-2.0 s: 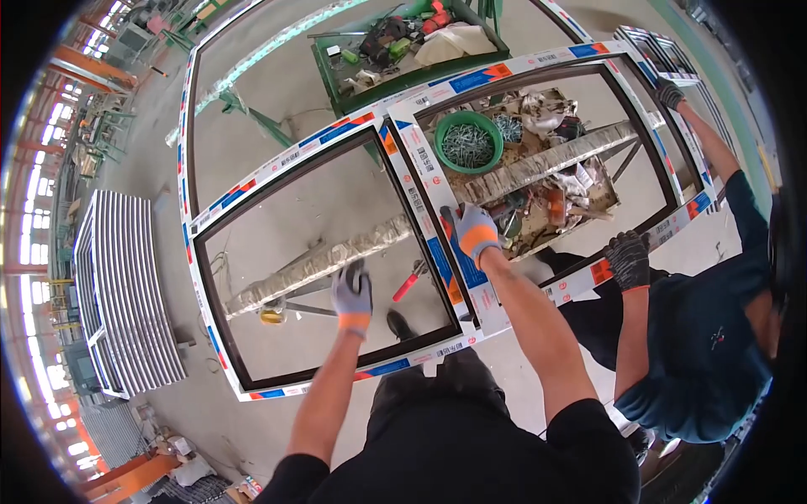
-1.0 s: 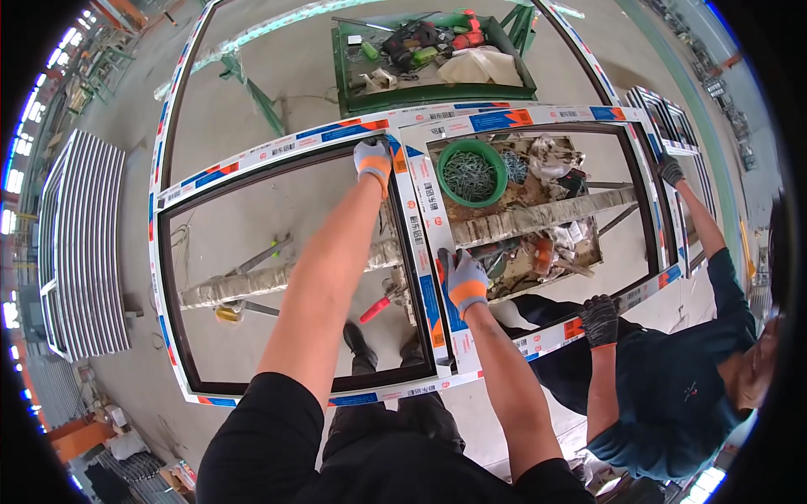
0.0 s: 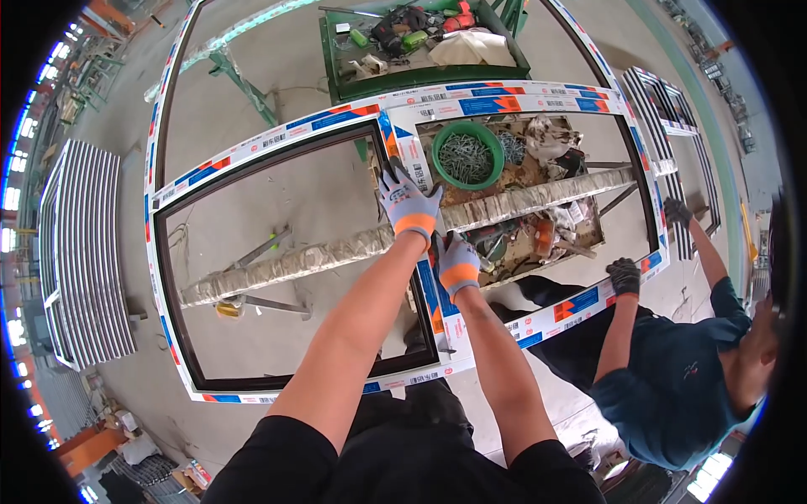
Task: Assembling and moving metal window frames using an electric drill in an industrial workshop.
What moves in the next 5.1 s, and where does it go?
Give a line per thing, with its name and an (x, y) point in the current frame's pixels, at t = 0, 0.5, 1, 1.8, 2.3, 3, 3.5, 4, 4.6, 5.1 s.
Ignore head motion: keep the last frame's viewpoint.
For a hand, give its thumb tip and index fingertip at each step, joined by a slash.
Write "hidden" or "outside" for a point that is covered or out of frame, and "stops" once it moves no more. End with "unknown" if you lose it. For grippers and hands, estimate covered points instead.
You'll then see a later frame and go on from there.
small metal window sash with printed protective film: (530, 208) (519, 210) (508, 250) (519, 232) (521, 218) (522, 190) (534, 201) (516, 235) (521, 217) (538, 201)
mallet with yellow head: hidden hidden hidden hidden hidden (468, 257) (488, 248) (526, 333) (491, 281) (430, 132)
left hand: (439, 186)/(391, 161) (437, 192)/(393, 165) (446, 212)/(462, 190) (458, 224)/(447, 218) (448, 228)/(439, 219) (445, 234)/(438, 226) (445, 240)/(436, 233) (462, 223)/(445, 216) (458, 233)/(445, 223) (463, 241)/(460, 228)
right hand: (437, 235)/(448, 243) (440, 244)/(450, 251) (455, 262)/(465, 266) (445, 284)/(452, 289) (481, 253)/(486, 248) (484, 274)/(484, 271) (491, 262)/(489, 247) (530, 358)/(523, 354) (497, 302)/(497, 296) (450, 156)/(449, 139)

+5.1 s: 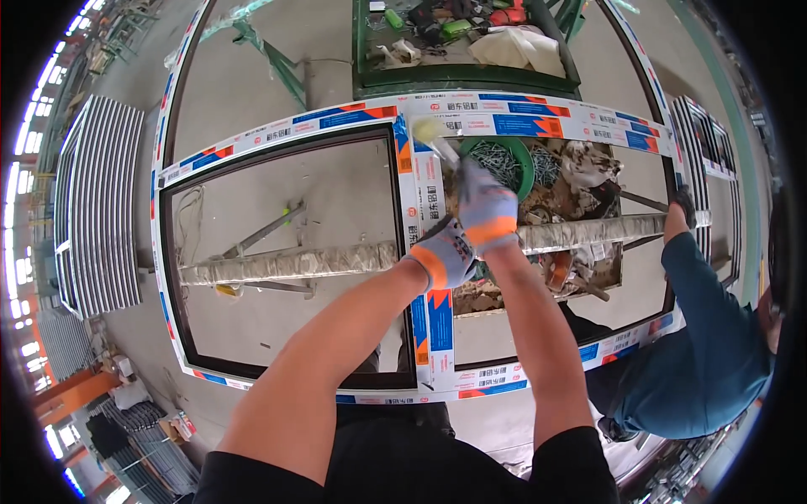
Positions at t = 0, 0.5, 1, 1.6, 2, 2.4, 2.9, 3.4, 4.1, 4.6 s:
small metal window sash with printed protective film: (555, 239) (554, 233) (551, 236) (539, 249) (530, 264) (565, 263) (574, 245) (562, 233) (553, 240) (542, 251)
mallet with yellow head: (444, 149) (471, 101) (532, 125) (477, 307) (445, 379) (463, 380) (557, 367) (627, 162) (531, 140) (490, 309)
left hand: (465, 269)/(465, 252) (463, 265)/(449, 255) (462, 268)/(449, 255) (456, 260)/(446, 247) (463, 245)/(454, 236) (451, 240)/(447, 226) (441, 240)/(436, 229) (443, 256)/(434, 246) (451, 261)/(442, 249) (458, 258)/(448, 242)
right hand: (463, 181)/(465, 159) (486, 134)/(487, 112) (542, 149)/(541, 142) (481, 337)/(482, 326) (451, 398)/(454, 388) (458, 405)/(465, 397) (548, 386)/(550, 381) (603, 205)/(605, 199) (540, 175)/(535, 186) (515, 304)/(519, 298)

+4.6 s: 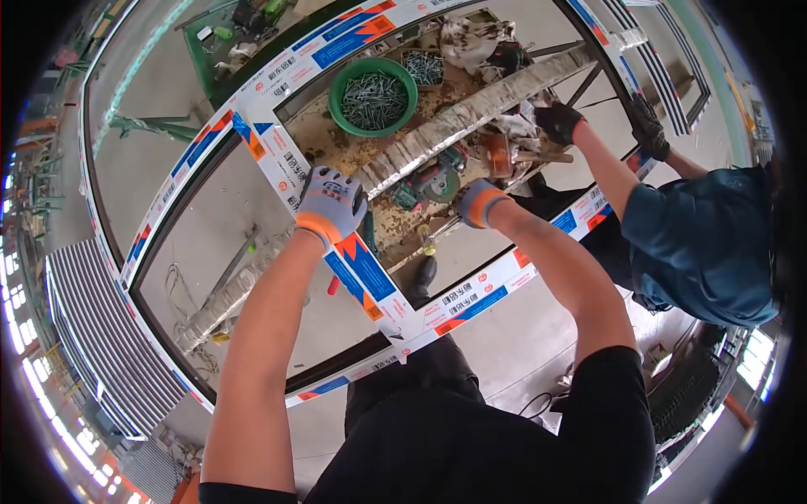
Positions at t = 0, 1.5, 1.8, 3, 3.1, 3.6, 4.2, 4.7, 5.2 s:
small metal window sash with printed protective film: (448, 145) (440, 136) (462, 114) (451, 131) stops
mallet with yellow head: (444, 229) (435, 201) stops
green cordless drill: hidden (496, 262) (495, 266) (505, 271) (503, 272) (500, 262) (442, 336) (436, 351) (424, 353)
long silver screw: hidden hidden hidden hidden hidden (376, 96) (316, 295) (309, 325) (326, 296)
left hand: (364, 200)/(350, 190) (363, 196)/(350, 190) (373, 160)/(362, 146) (410, 60)/(408, 58) (399, 56)/(397, 55) (387, 98)/(388, 97) (290, 289)/(291, 277) (283, 315)/(288, 305) (305, 289)/(304, 274)
right hand: (467, 211)/(469, 204) (488, 271)/(481, 250) (488, 272)/(489, 254) (488, 273)/(486, 262) (484, 271)/(482, 260) (487, 267)/(488, 243) (426, 345)/(426, 330) (418, 361)/(418, 346) (413, 367)/(408, 360)

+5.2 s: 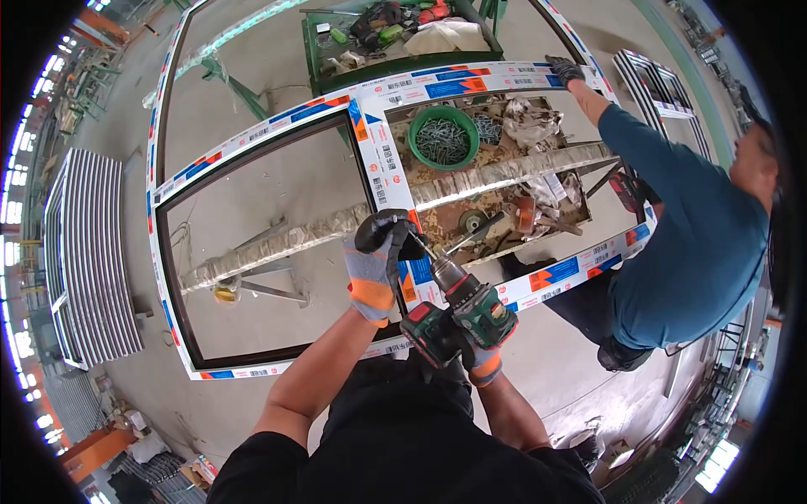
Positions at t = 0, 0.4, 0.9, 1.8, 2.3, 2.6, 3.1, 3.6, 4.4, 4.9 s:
green cordless drill: (464, 315) (475, 268) (443, 189) (429, 167) (427, 163) (425, 163) (429, 161) (429, 157) stops
long silver screw: (415, 237) (446, 180) (458, 122) (441, 109) (440, 107) (438, 106) (440, 105) hidden hidden hidden
left hand: (403, 225)/(405, 216) (359, 144)/(359, 139) (396, 71)/(388, 69) (391, 72)/(384, 72) (389, 75)/(383, 72) stops
right hand: (449, 328)/(451, 316) (468, 271)/(463, 269) (456, 177)/(448, 174) (442, 156)/(433, 148) (435, 152)/(429, 150) (435, 152)/(428, 152) (437, 151)/(431, 151) (438, 147)/(430, 145) (439, 140)/(431, 139) (436, 139)/(427, 136)

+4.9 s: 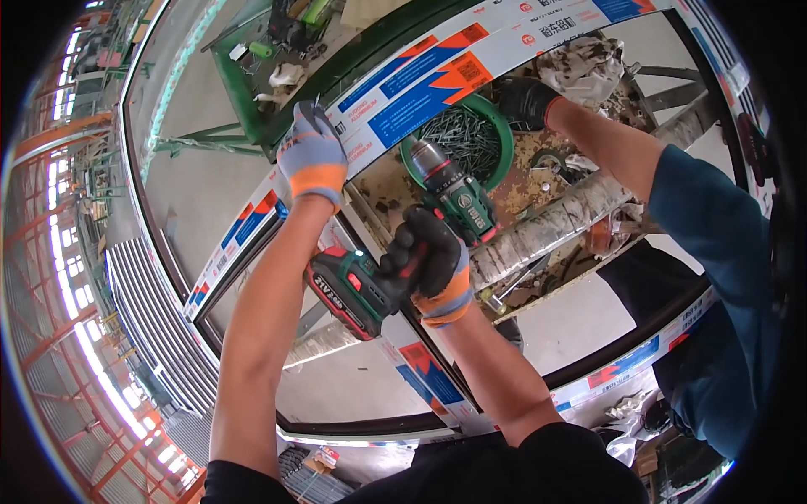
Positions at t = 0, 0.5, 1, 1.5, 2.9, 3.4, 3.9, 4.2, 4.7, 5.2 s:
green cordless drill: (414, 243) (462, 289) (545, 439) (480, 499) (550, 311) (522, 315) (524, 315) (528, 321) (528, 323) (520, 328)
long silver screw: (317, 100) (324, 88) (364, 359) (385, 481) (447, 316) (443, 336) (441, 343) (439, 346) stops
left hand: (317, 118)/(304, 108) (323, 102)/(311, 94) (373, 362)/(375, 348) (370, 481)/(389, 475) (396, 309)/(407, 293) (396, 321)/(401, 307) (392, 325)/(402, 307) stops
right hand: (420, 215)/(406, 208) (475, 265)/(458, 248) (530, 448)/(536, 423) (469, 495)/(463, 497) (548, 331)/(539, 303) (523, 338)/(513, 311) (528, 337)/(513, 303) (529, 332)/(513, 320) (535, 333)/(516, 317) (524, 337)/(508, 314)

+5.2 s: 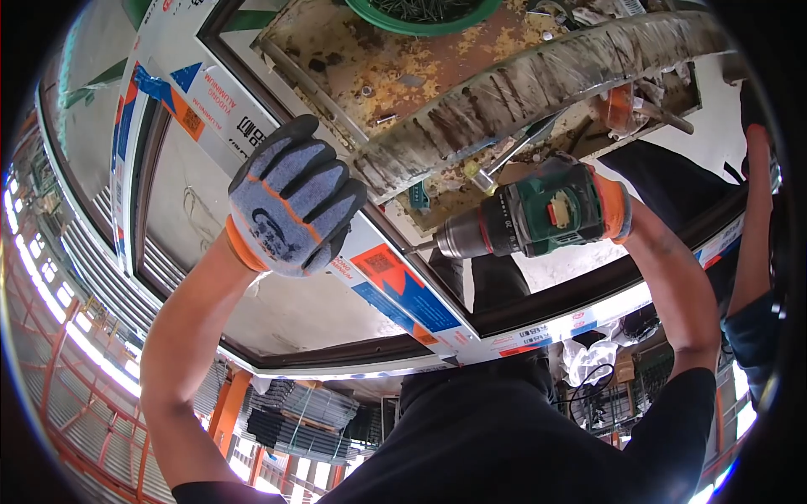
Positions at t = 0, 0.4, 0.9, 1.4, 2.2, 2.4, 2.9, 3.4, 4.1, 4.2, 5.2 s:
green cordless drill: (536, 217) (537, 214) (541, 210) (520, 213) (634, 242) (660, 283) (638, 311) (624, 338) (519, 466) (518, 466) (529, 424)
small bunch of silver screws: hidden hidden hidden hidden hidden hidden hidden outside (377, 493) (377, 492) (482, 369)
left hand: (334, 227)/(349, 190) (333, 235)/(354, 189) (347, 236)/(362, 192) (354, 229)/(364, 187) (364, 193)/(356, 166) (400, 27)/(383, 14) outside outside (376, 498)/(381, 491) (377, 497)/(380, 490) (479, 377)/(477, 369)
right hand: (541, 231)/(518, 195) (539, 227)/(510, 198) (539, 179)/(505, 182) (513, 210)/(480, 170) (630, 256)/(639, 218) (647, 289)/(634, 261) (646, 333)/(635, 291) (621, 362)/(615, 329) (504, 455)/(494, 466) (501, 454)/(490, 466) (537, 437)/(570, 423)

